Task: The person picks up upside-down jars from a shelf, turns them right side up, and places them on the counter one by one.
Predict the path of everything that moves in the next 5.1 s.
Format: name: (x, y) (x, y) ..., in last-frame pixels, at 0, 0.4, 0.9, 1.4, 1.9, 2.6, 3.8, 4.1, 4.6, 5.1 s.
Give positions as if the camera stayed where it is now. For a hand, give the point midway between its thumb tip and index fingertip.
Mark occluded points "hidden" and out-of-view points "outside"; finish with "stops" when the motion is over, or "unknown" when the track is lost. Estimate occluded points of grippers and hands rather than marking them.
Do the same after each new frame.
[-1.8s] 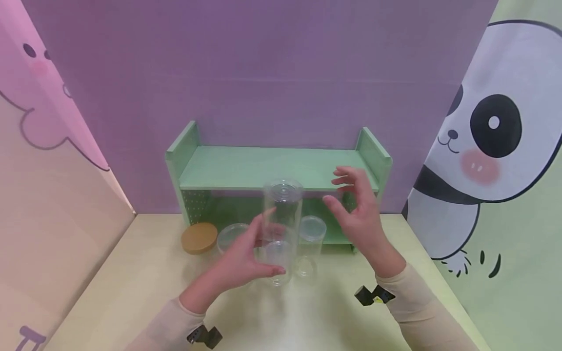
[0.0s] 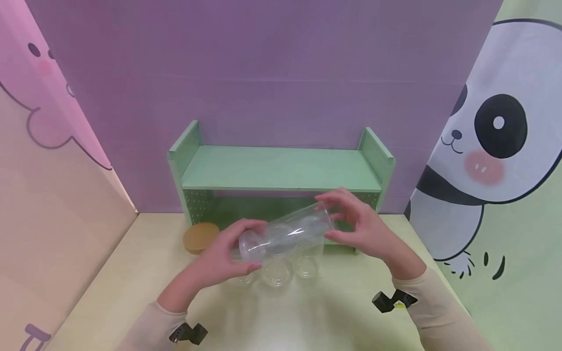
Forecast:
tall clear plastic jar with clear lid: (286, 232) (289, 235) (288, 236) (280, 246) (283, 261) (285, 259) (293, 255) (294, 255) (300, 254) (327, 251)
left hand: (257, 243) (252, 237) (247, 230) (254, 224) (280, 235) (283, 234) (164, 176) (172, 173) (178, 173) (177, 174)
right hand: (311, 217) (317, 229) (313, 239) (295, 261) (281, 269) (279, 263) (285, 263) (286, 263) (292, 262) (318, 258)

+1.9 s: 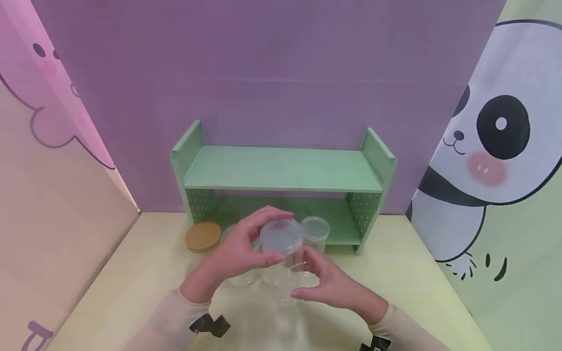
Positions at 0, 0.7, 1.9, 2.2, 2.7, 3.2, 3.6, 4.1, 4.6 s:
tall clear plastic jar with clear lid: (284, 260) (286, 259) (294, 255) (295, 255) (301, 254) (328, 251) (345, 243) (345, 247) (340, 247)
left hand: (281, 235) (285, 234) (166, 175) (174, 173) (180, 172) stops
right hand: (282, 268) (280, 263) (286, 262) (287, 263) (293, 262) (320, 258) (335, 249) (333, 249) (331, 254)

